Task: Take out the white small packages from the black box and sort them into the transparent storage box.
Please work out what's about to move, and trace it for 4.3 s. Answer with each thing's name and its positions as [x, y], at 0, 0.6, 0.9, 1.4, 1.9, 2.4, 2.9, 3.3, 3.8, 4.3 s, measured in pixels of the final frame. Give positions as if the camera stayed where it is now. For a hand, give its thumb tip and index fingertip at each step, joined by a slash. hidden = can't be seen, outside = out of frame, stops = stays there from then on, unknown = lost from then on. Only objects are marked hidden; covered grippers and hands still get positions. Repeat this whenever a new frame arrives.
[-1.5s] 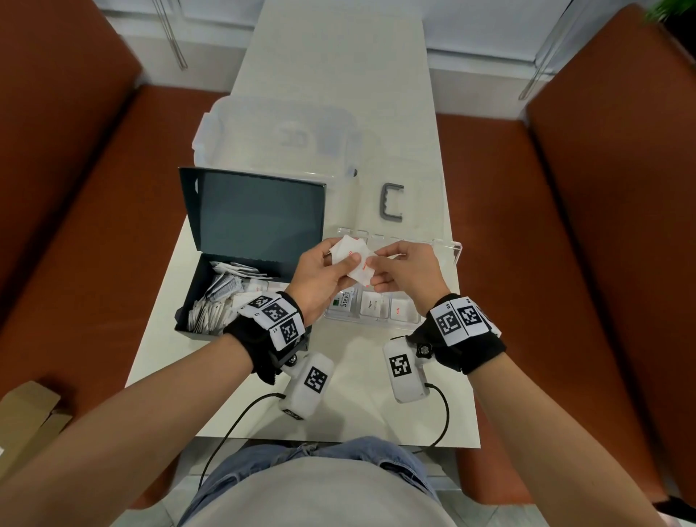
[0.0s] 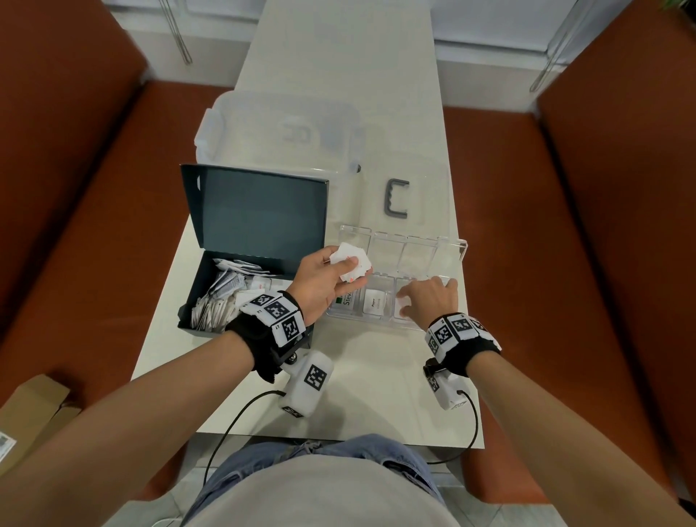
white sachet with red print: hidden hidden hidden [380, 253] [376, 258] [397, 273] [405, 301] [402, 303] stops
left hand: [356, 262]/[356, 255] [362, 270]/[366, 247] [356, 265]/[359, 250] [355, 261]/[355, 246] [359, 261]/[359, 245] [353, 268]/[356, 252] [350, 275]/[353, 259] [348, 276]/[351, 260] [345, 274]/[348, 259] [348, 264]/[353, 259]
right hand: [402, 304]/[397, 291] [369, 249]/[373, 245] [377, 258]/[378, 252] [391, 253]/[396, 249] [382, 251]/[389, 240] [405, 267]/[400, 264] [415, 296]/[401, 289] [414, 299]/[404, 293] [401, 311]/[396, 290] [413, 273]/[399, 270]

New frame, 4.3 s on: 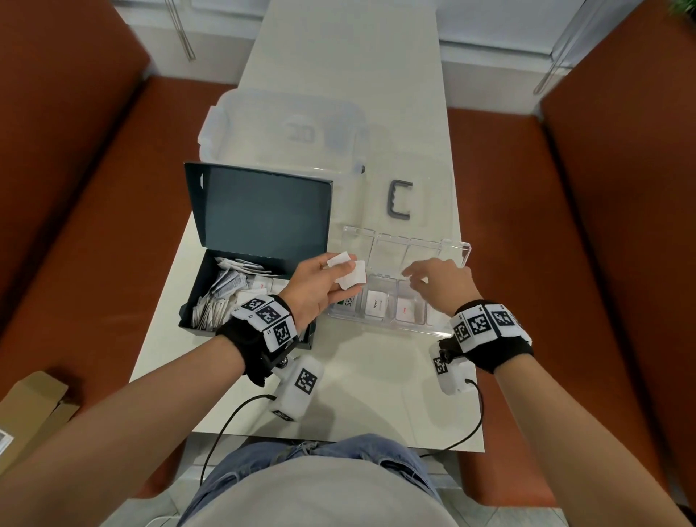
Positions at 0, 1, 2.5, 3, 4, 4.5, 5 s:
bunch of white sachets: [348, 271] [363, 267] [352, 276] [355, 279] [383, 281] hidden hidden
left hand: [351, 266]/[356, 260] [360, 271]/[370, 264] [350, 276]/[363, 268] [351, 269]/[363, 272] [378, 272]/[377, 265] [351, 277]/[355, 276] [327, 277]/[330, 274]
right hand: [416, 275]/[402, 272] [377, 265]/[376, 265] [412, 304]/[408, 293] [405, 309]/[400, 296] [392, 280]/[388, 279] [385, 292]/[381, 292] [375, 272]/[375, 278]

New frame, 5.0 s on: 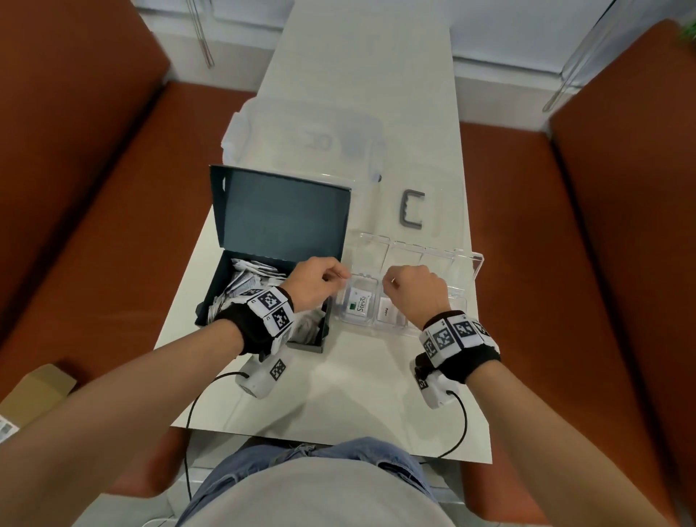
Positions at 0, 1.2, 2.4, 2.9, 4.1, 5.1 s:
bunch of white sachets: hidden hidden [316, 250] [351, 249] [402, 275] [398, 267]
small white sachet: hidden hidden hidden [387, 228] [452, 315] [456, 321]
left hand: [342, 282]/[345, 278] [260, 320]/[273, 293] [313, 222]/[336, 247] [361, 257]/[370, 239] [408, 282]/[417, 270] [398, 280]/[415, 263]
right hand: [389, 279]/[389, 284] [304, 325]/[304, 312] [320, 249]/[323, 252] [389, 239]/[394, 235] [458, 308]/[452, 305] [436, 269]/[431, 268]

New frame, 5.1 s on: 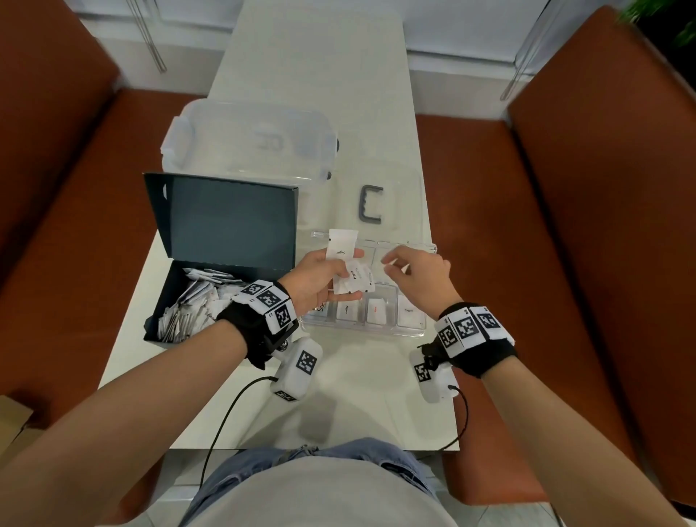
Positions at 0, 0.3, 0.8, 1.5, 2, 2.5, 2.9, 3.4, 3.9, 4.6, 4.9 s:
bunch of white sachets: [348, 264] [341, 261] [319, 262] [300, 265] [302, 267] [313, 266] [339, 278] [368, 287] [370, 291] [368, 288] [373, 284]
small white sachet: hidden hidden [358, 262] [345, 305] [344, 308] [343, 310] [343, 310] hidden hidden hidden hidden
small white sachet: hidden hidden hidden hidden hidden hidden hidden [418, 284] [408, 307] stops
left hand: [349, 276]/[365, 258] [353, 277]/[359, 255] [332, 275]/[337, 258] [310, 276]/[316, 260] [310, 278]/[318, 263] [318, 284]/[329, 267] [337, 278]/[340, 260] [364, 279]/[370, 268] [365, 284]/[372, 273] [364, 280]/[369, 269] [369, 276]/[374, 265]
right hand: [387, 263]/[383, 262] [356, 266]/[361, 259] [374, 250]/[372, 247] [357, 291]/[351, 293] [354, 298]/[348, 292] [340, 243]/[332, 217] [348, 260]/[346, 253] [424, 280]/[419, 281] [414, 296]/[410, 296] [404, 312]/[400, 302] [406, 309]/[400, 303]

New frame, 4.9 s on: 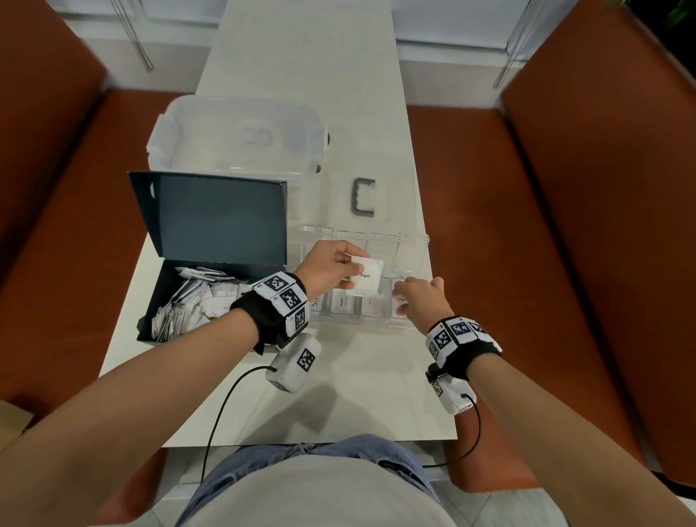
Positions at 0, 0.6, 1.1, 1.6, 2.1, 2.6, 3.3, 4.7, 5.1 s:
bunch of white sachets: [365, 276] [383, 266] [416, 282] [404, 299] [401, 302] hidden hidden hidden hidden
left hand: [361, 268]/[366, 257] [379, 246]/[377, 246] [374, 244]/[379, 239] [362, 255]/[369, 250] [350, 258]/[358, 255] [279, 272]/[286, 271] [184, 316]/[190, 277] [192, 292]/[203, 275] [192, 272]/[198, 250]
right hand: [400, 300]/[394, 295] [387, 244]/[391, 228] [426, 278]/[421, 265] [407, 300]/[405, 283] [408, 306]/[404, 295] [324, 269]/[318, 265] [238, 315]/[244, 308] [218, 302]/[221, 297] [236, 291]/[243, 289]

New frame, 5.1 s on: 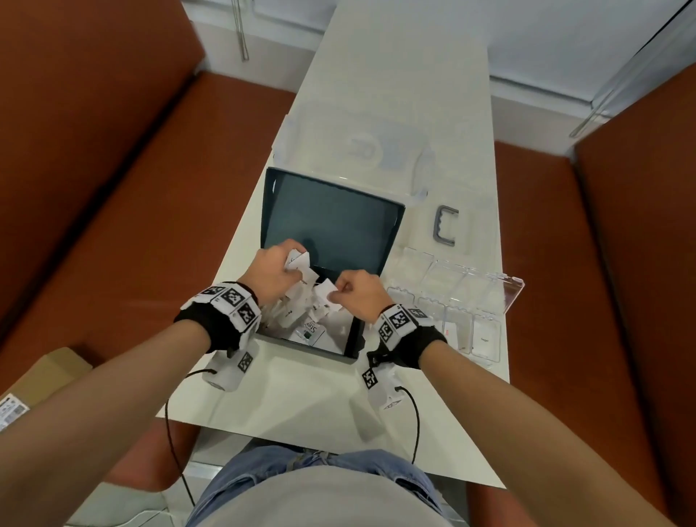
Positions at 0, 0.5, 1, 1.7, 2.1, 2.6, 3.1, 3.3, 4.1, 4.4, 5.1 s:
bunch of white sachets: [298, 266] [348, 256] [359, 257] [361, 257] [388, 257] [426, 289] [445, 302] [440, 303] [439, 298] [442, 296] [411, 292]
small white sachet: hidden hidden hidden hidden hidden [487, 303] [489, 338] [493, 338] [500, 351] hidden hidden
left hand: [295, 270]/[303, 251] [338, 250]/[348, 230] [355, 245]/[351, 226] [360, 240]/[384, 248] [398, 261]/[398, 247] [440, 290]/[446, 280] [459, 305]/[466, 295] [456, 305]/[462, 295] [442, 303]/[457, 285] [451, 304]/[455, 285] [425, 303]/[429, 284]
right hand: [331, 296]/[338, 296] [365, 275]/[370, 263] [371, 261]/[364, 256] [369, 251]/[373, 245] [414, 245]/[412, 245] [506, 298]/[500, 295] [499, 328]/[494, 325] [487, 342]/[486, 326] [469, 292]/[463, 281] [456, 293]/[453, 279] [456, 331]/[448, 321]

